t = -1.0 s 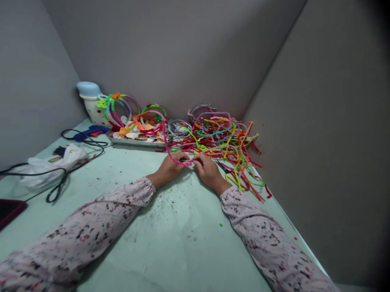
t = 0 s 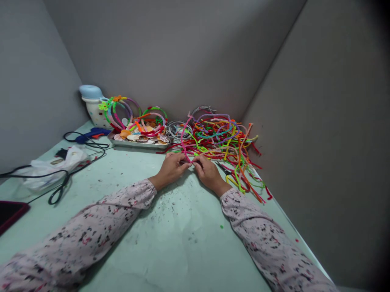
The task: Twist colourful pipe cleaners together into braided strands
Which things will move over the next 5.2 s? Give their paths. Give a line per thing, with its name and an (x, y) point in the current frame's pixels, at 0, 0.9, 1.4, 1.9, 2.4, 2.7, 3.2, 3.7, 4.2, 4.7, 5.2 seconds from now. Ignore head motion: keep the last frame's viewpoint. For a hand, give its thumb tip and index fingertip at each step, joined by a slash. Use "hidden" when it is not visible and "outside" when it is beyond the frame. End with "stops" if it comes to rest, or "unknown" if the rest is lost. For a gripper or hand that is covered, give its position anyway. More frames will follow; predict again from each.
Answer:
pink pipe cleaner strand: (183, 143) (183, 142) (187, 145) (187, 145) (187, 145) (188, 146) (187, 147) (187, 149) (188, 150) (188, 147) (189, 147)
left hand: (191, 164)/(188, 165) (189, 165)/(188, 165) (189, 163)/(188, 164) (189, 163)/(188, 164) (191, 163)/(189, 163) (191, 163)/(188, 164) (188, 162)/(186, 166) (187, 163)/(185, 168) (186, 163)/(185, 168) (185, 158)/(187, 156) (191, 162)/(191, 159)

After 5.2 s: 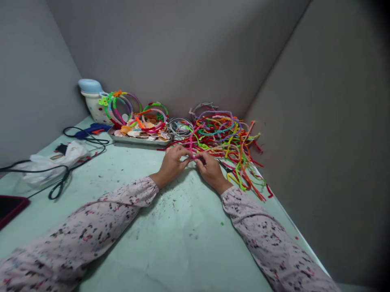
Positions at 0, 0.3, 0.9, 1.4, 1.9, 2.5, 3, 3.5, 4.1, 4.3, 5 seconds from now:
pink pipe cleaner strand: (191, 144) (191, 144) (190, 144) (190, 145) (191, 147) (190, 147) (190, 148) (192, 150) (193, 153) (194, 154) (193, 156)

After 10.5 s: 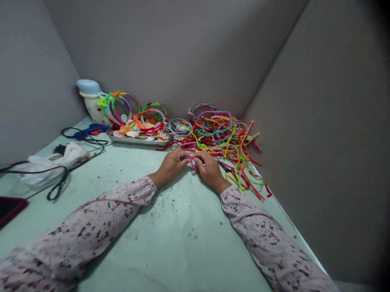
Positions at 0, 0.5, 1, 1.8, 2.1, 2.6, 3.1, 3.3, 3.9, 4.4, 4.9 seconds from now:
pink pipe cleaner strand: (192, 161) (192, 164) (190, 167) (189, 168) (189, 169) (189, 169) (190, 166) (185, 180) stops
right hand: (196, 159)/(192, 158) (195, 160)/(191, 159) (195, 160)/(191, 159) (195, 161)/(191, 158) (194, 162)/(191, 159) (194, 162)/(191, 161) (199, 157)/(196, 151) (199, 157)/(195, 154) (196, 161)/(191, 158) stops

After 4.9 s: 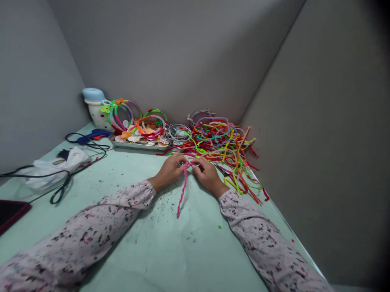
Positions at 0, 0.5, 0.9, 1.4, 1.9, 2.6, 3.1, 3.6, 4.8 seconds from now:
pink pipe cleaner strand: (185, 186) (183, 186) (187, 185) (186, 185) (178, 170) (190, 171) (193, 171) (196, 168) (190, 141)

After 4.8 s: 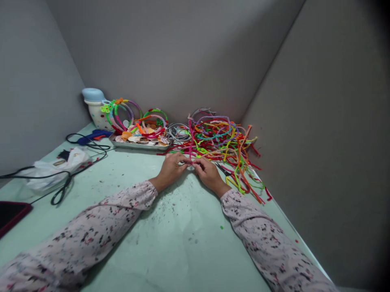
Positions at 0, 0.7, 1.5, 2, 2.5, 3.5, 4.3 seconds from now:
pink pipe cleaner strand: (191, 141) (186, 149) (188, 150) (186, 152) stops

